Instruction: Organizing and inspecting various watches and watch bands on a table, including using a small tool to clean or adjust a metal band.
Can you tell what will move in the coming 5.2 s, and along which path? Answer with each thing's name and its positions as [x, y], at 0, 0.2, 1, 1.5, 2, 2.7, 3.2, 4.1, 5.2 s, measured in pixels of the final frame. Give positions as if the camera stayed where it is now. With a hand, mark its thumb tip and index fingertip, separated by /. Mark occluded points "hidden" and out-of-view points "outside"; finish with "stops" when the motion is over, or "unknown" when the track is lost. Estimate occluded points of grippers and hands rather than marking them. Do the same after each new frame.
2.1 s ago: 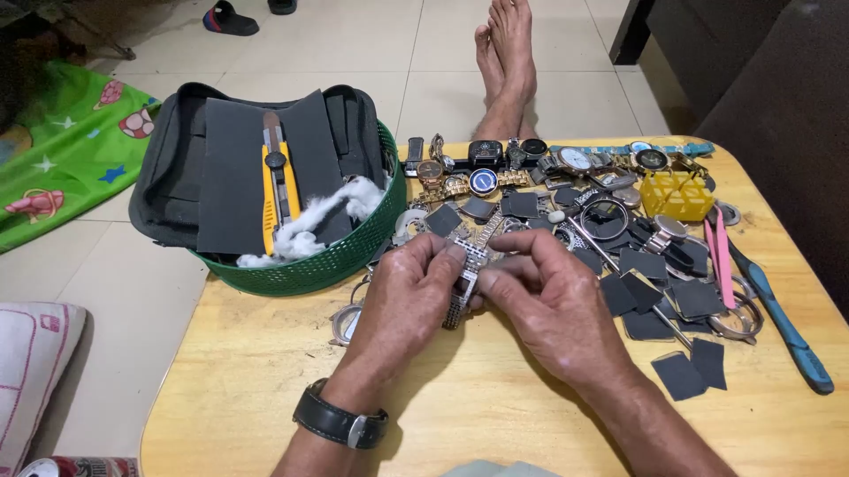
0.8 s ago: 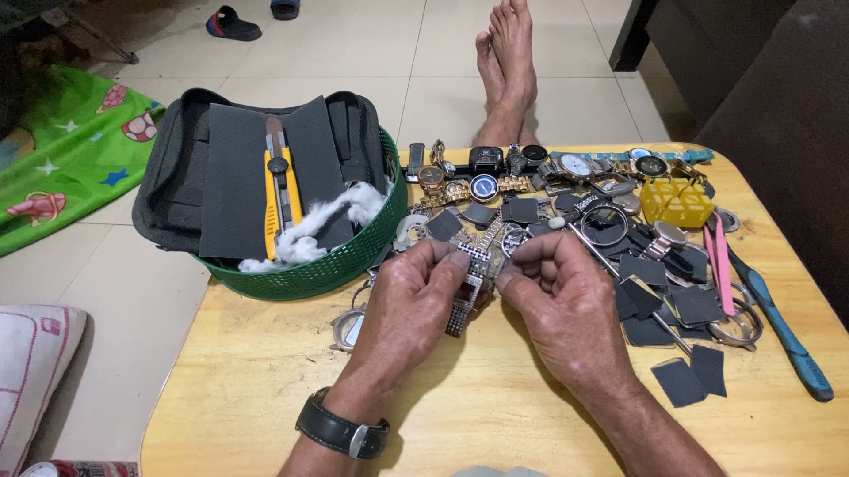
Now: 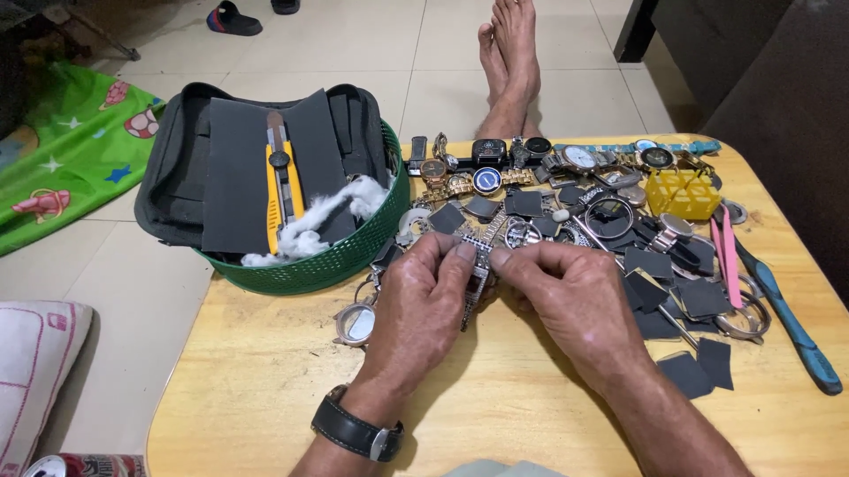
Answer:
left hand: [463, 252]/[478, 265] [467, 253]/[485, 265] [483, 265]/[492, 272] [476, 266]/[481, 277] [474, 261]/[482, 268] [476, 263]/[481, 274] [476, 264]/[481, 273] [478, 264]/[482, 277] [482, 267]/[485, 276]
right hand: [499, 266]/[497, 275] [488, 271]/[487, 273] [478, 276]/[480, 282] [496, 284]/[491, 289] [518, 289]/[507, 270] [518, 281]/[526, 262] [520, 281]/[528, 263] [517, 287]/[531, 264] [529, 287]/[526, 267]

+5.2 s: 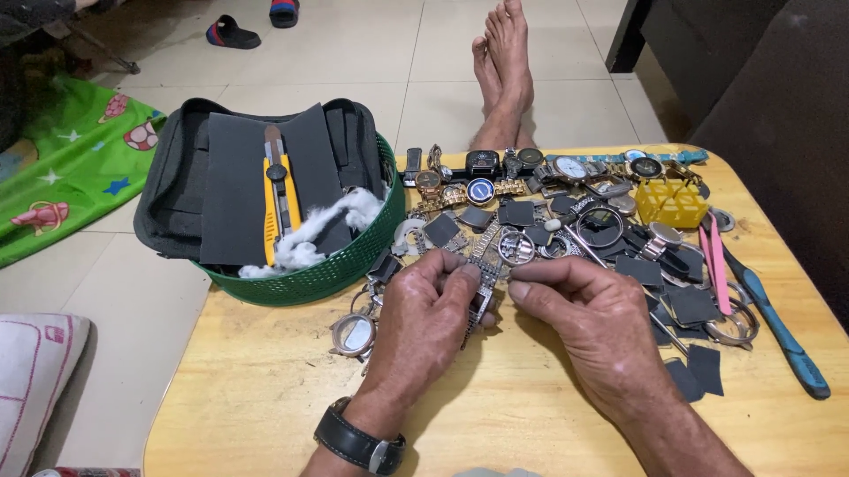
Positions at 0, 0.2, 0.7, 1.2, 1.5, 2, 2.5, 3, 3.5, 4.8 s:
silver rectangular watch case with metal link band: [482, 297] [480, 297] [477, 296] [478, 296] [478, 296] [478, 301] [471, 289] stops
right hand: [524, 297]/[521, 277] [509, 305]/[509, 285] [513, 300]/[517, 282] [515, 298]/[514, 282] [509, 303]/[513, 281] [512, 307]/[516, 273] [514, 305]/[510, 263] [534, 286]/[502, 271] [523, 284]/[524, 261] [502, 293]/[508, 281]

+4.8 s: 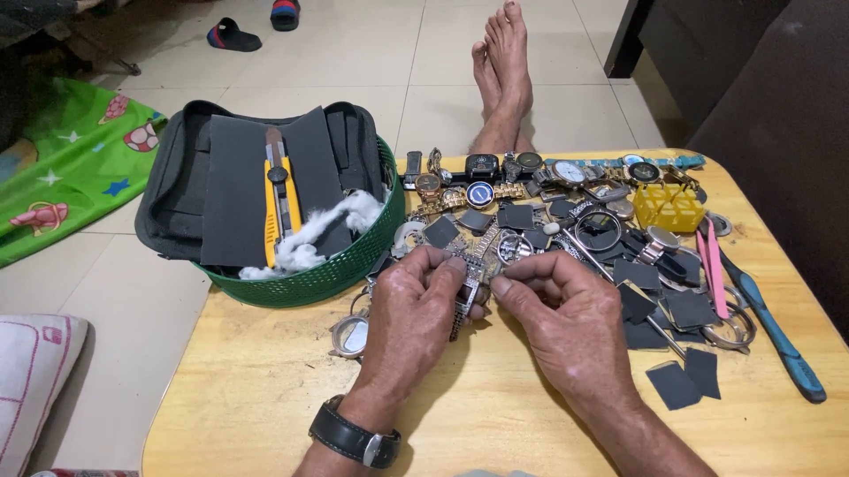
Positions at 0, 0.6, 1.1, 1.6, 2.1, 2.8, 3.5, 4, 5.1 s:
silver rectangular watch case with metal link band: [466, 290] [467, 292] [474, 294] [472, 296] [476, 297] [475, 300] [459, 311] [469, 302] [482, 310]
left hand: [463, 270]/[469, 280] [468, 272]/[470, 282] [469, 273]/[474, 289] [471, 271]/[475, 287] [471, 274]/[474, 289] [474, 275]/[471, 294] [468, 274]/[469, 292] [465, 283]/[475, 313] [492, 315]/[486, 319]
right hand: [500, 296]/[506, 283] [497, 296]/[503, 280] [494, 305]/[502, 272] [498, 302]/[511, 268] [500, 303]/[519, 269] [505, 298]/[511, 275] [500, 311]/[497, 265] [495, 303]/[479, 285] [583, 261]/[598, 255]

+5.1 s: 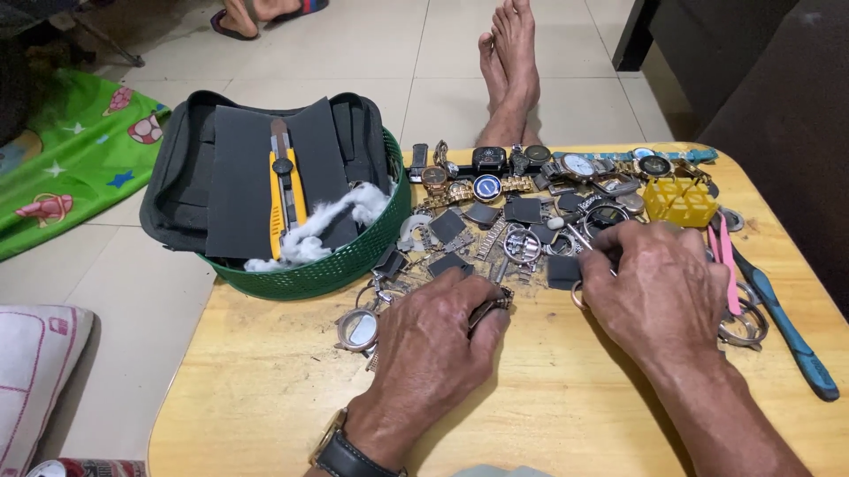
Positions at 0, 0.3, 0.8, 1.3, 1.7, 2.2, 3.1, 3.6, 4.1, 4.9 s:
silver rectangular watch case with metal link band: [488, 307] [492, 310] [492, 305] [493, 305] [494, 307] [494, 309] [495, 308] [494, 308] [466, 271] [488, 275]
thin metal rod with cotton tip: [634, 281] [627, 261] [575, 322] [596, 331] [583, 337] [592, 336] [602, 334] [586, 343] [631, 301] [660, 303]
left hand: [498, 312]/[493, 317] [505, 312]/[499, 315] [501, 305]/[498, 307] [502, 309]/[499, 307] [501, 307]/[498, 309] [503, 310]/[498, 311] [505, 312]/[498, 314] [505, 311]/[498, 309] [478, 274]/[475, 285] [504, 286]/[492, 243]
right hand: [591, 258]/[606, 253] [608, 236]/[619, 246] [549, 317]/[547, 302] [574, 328]/[570, 312] [562, 330]/[558, 319] [571, 327]/[568, 314] [574, 326]/[579, 313] [560, 335]/[561, 326] [610, 291]/[614, 282] [519, 277]/[493, 269]

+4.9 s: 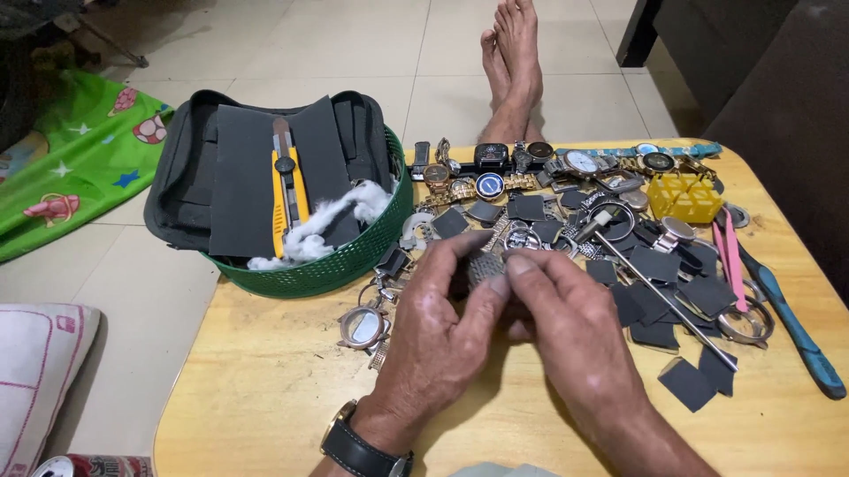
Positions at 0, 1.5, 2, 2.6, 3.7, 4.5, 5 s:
silver rectangular watch case with metal link band: [486, 272] [478, 295] [437, 287] [436, 285] [443, 284] [445, 285] [457, 282]
left hand: [502, 282]/[490, 240] [470, 287]/[475, 290] [430, 253]/[452, 266] [430, 254]/[449, 259] [441, 260]/[455, 264] [441, 259]/[456, 263] [453, 263]/[465, 276]
right hand: [517, 273]/[491, 266] [526, 276]/[515, 249] [500, 299]/[490, 293] [510, 302]/[510, 311] [511, 307]/[514, 277] [530, 284]/[522, 265] [564, 275]/[573, 268]

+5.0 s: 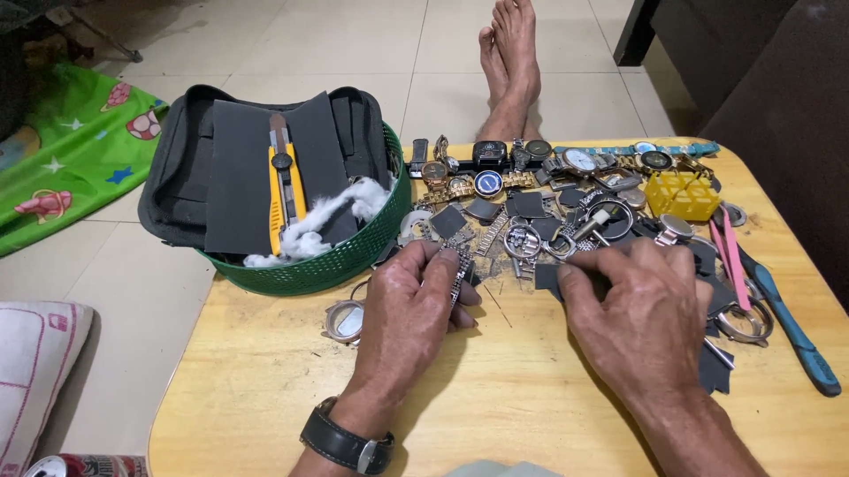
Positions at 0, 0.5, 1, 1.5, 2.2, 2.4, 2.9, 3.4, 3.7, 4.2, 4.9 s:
silver rectangular watch case with metal link band: [458, 278] [392, 261] [408, 258] [441, 256] [437, 266] [430, 270] [424, 259] [424, 264] [436, 253] [452, 267] [452, 278]
left hand: [455, 259]/[467, 272] [377, 242]/[391, 231] [395, 246]/[412, 239] [437, 250]/[450, 250] [417, 239]/[442, 229] [403, 244]/[420, 217] [402, 241]/[400, 211] [397, 242]/[408, 221] [413, 238]/[414, 212] [426, 250]/[428, 213] [431, 254]/[427, 222]
right hand: [565, 272]/[574, 266] [561, 268]/[564, 264] [464, 286]/[465, 253] [541, 226]/[542, 211] [549, 197]/[550, 192] [549, 200]/[551, 196] [560, 188]/[557, 185] [559, 188]/[542, 174] [557, 195]/[534, 188] [561, 208]/[543, 201] [560, 191]/[551, 187]

